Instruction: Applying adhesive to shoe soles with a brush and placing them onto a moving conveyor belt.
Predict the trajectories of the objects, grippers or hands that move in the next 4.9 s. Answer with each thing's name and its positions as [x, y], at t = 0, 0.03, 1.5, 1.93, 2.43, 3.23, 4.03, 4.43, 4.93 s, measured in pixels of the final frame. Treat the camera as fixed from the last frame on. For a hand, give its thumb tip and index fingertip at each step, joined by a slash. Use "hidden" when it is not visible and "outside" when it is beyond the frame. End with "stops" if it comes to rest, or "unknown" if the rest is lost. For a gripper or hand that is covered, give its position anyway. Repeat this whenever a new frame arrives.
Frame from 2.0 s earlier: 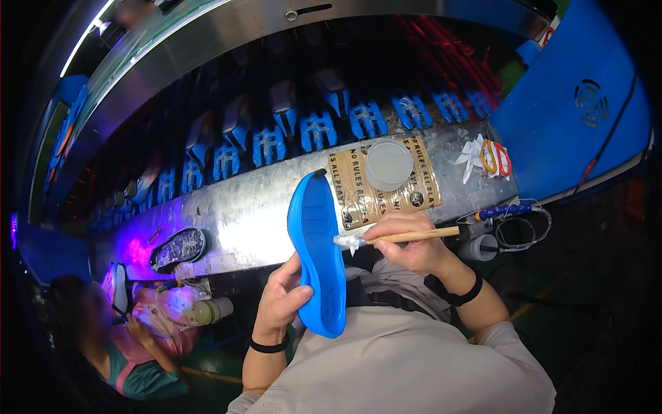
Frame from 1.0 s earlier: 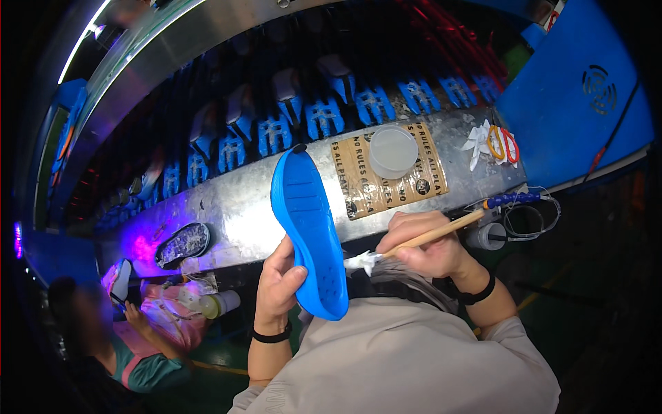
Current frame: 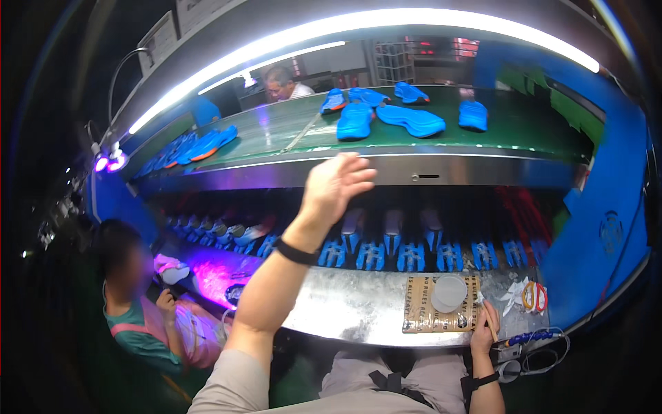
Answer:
wooden-handled adhesive brush: [488, 319] [487, 318] [482, 319] [495, 313] [471, 287] [451, 317] [413, 324] [409, 340] [411, 352]
blue shoe sole: [212, 144] [212, 144] [238, 146] [245, 144] [242, 139] [334, 328] [356, 323] [351, 318] [344, 310]
left hand: [342, 149]/[359, 156] [334, 149]/[348, 154] [222, 132]/[208, 146] [233, 145]/[236, 160] [239, 150]/[236, 156] [309, 335]/[343, 329] [353, 365]/[361, 327] [344, 356]/[355, 321] [338, 352]/[348, 316]
right hand: [484, 312]/[485, 303] [484, 313]/[485, 303] [478, 312]/[481, 303] [487, 306]/[488, 298] [461, 289]/[463, 289] [438, 316]/[435, 312] [398, 325]/[394, 317] [392, 341]/[390, 336] [391, 355]/[388, 349]

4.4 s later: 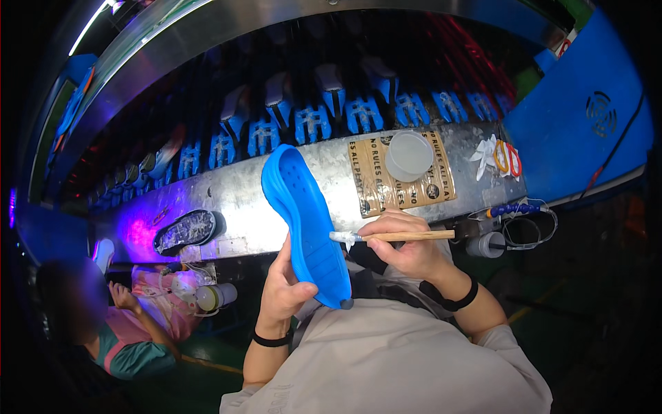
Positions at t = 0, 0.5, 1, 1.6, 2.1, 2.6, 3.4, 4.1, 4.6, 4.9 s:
wooden-handled adhesive brush: [393, 236] [404, 254] [398, 266] [405, 268] [426, 235] [393, 247] [406, 254] [461, 183] [453, 182] [455, 185]
blue shoe sole: [307, 227] [291, 219] [286, 218] [283, 216] [282, 218] [297, 221] [292, 220] [263, 208] [253, 131] outside
left hand: [319, 288]/[312, 223] [310, 288]/[302, 220] [311, 288]/[294, 216] [306, 286]/[293, 217] [289, 277]/[290, 219] [305, 288]/[298, 219] [295, 281]/[302, 220] [224, 240]/[270, 221] [140, 165]/[239, 126] outside
right hand: [372, 242]/[366, 235] [378, 264]/[371, 257] [373, 269]/[368, 261] [377, 273]/[370, 268] [406, 238]/[398, 227] [369, 249]/[363, 236] [385, 262]/[375, 253] [451, 175]/[451, 164] stops

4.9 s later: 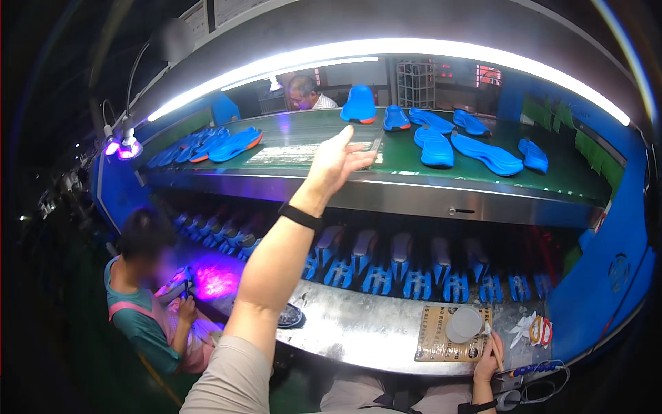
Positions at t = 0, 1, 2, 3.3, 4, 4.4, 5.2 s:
wooden-handled adhesive brush: [494, 349] [492, 347] hidden [479, 328] [436, 346] [431, 353] [431, 361]
blue shoe sole: [236, 144] [230, 135] [279, 151] [370, 347] [372, 357] stops
left hand: [342, 124]/[354, 134] [232, 154]/[231, 153] [271, 135]/[261, 136] [363, 355]/[381, 343] [361, 366]/[376, 351] [361, 368]/[376, 355] [359, 373]/[372, 353]
right hand: [491, 342]/[494, 334] [487, 345]/[489, 340] [481, 341]/[485, 334] [467, 327]/[466, 326] [421, 345]/[420, 336] [416, 351]/[415, 346] [413, 361]/[411, 356]

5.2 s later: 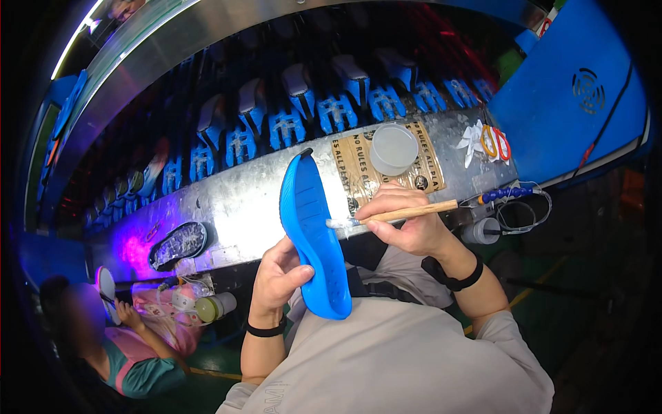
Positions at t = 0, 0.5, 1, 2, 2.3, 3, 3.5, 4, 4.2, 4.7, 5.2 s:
wooden-handled adhesive brush: [394, 215] [393, 221] [395, 240] [452, 170] [451, 175] [445, 175] [459, 160] [432, 150] [425, 168] [381, 211] [384, 196]
blue shoe sole: [314, 235] [306, 234] [299, 233] outside stops
blue shoe sole: hidden hidden hidden hidden [70, 100] [65, 108] [152, 201] [294, 267] [307, 259] stops
left hand: [311, 270]/[315, 229] [301, 268]/[308, 229] [288, 259]/[300, 226] [129, 19]/[161, 16] [83, 103]/[63, 109] [58, 128]/[55, 142] [93, 182]/[102, 165] [261, 278]/[297, 241] [292, 287]/[306, 248] [291, 288]/[304, 241] [288, 290]/[302, 240]
right hand: [370, 224]/[364, 217] [368, 231]/[361, 223] [370, 253]/[364, 249] [445, 163]/[443, 155] [441, 166]/[439, 157] [434, 168]/[433, 160] [444, 154]/[442, 148] [411, 154]/[410, 152] [401, 170]/[399, 163] [360, 218]/[354, 211] [361, 206]/[357, 198]

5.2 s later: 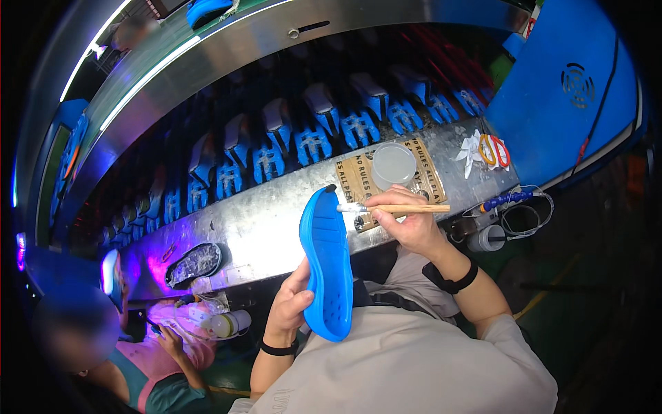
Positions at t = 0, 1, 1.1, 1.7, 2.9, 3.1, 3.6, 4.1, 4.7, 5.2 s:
wooden-handled adhesive brush: [394, 208] [403, 253] [405, 248] [457, 188] [452, 191] [453, 189] [428, 165] [430, 165] [388, 227] [372, 234]
blue shoe sole: [327, 264] [302, 251] [300, 250] [136, 36] [170, 25] stops
blue shoe sole: hidden hidden hidden [45, 157] [76, 126] [82, 131] [102, 143] [304, 256] [302, 245] [301, 249]
left hand: [313, 292]/[322, 250] [294, 289]/[299, 243] [286, 284]/[296, 242] [117, 74]/[154, 47] [71, 144]/[69, 143] [68, 144]/[67, 153] [113, 187]/[114, 173] [280, 288]/[302, 274] [306, 292]/[309, 243] [308, 299]/[303, 245]
right hand: [374, 217]/[370, 210] [382, 268]/[375, 265] [387, 262]/[379, 257] [450, 184]/[443, 176] [442, 184]/[442, 175] [442, 182]/[440, 173] [412, 169]/[410, 168] [412, 167]/[409, 163] [370, 233]/[364, 225] [354, 239]/[349, 231]

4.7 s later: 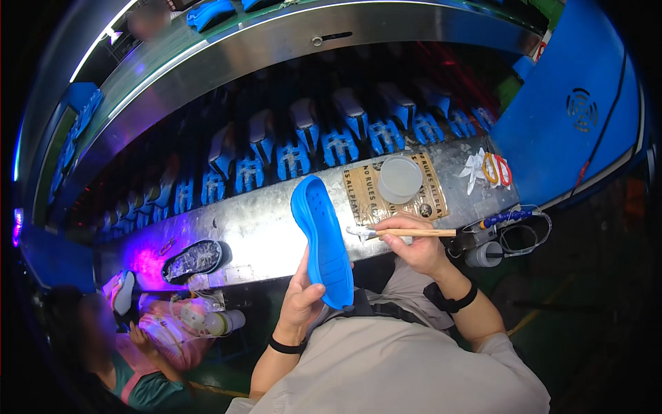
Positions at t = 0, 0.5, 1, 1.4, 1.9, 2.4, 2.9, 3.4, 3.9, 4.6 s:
wooden-handled adhesive brush: [403, 232] [389, 237] [383, 259] [388, 250] [382, 265] [406, 244] [435, 241] [460, 211] [452, 206] [439, 205]
blue shoe sole: [323, 242] [322, 246] [297, 234] [288, 228] [281, 226] [294, 230] outside [202, 1] stops
blue shoe sole: hidden hidden hidden hidden hidden [85, 113] [85, 113] [85, 113] [88, 112] [101, 106]
left hand: [324, 287]/[325, 242] [327, 294]/[320, 243] [303, 285]/[298, 237] [302, 286]/[288, 230] [296, 282]/[284, 227] [265, 265]/[291, 230] [124, 29]/[174, 9] [121, 97]/[109, 102] [90, 135]/[77, 136] [68, 136]/[69, 145]
right hand: [386, 236]/[381, 228] [371, 240]/[367, 232] [363, 265]/[360, 260] [366, 259]/[361, 252] [359, 272]/[354, 265] [389, 250]/[381, 242] [423, 240]/[416, 232] [452, 204]/[453, 189] [446, 199]/[447, 189] [432, 198]/[433, 187]

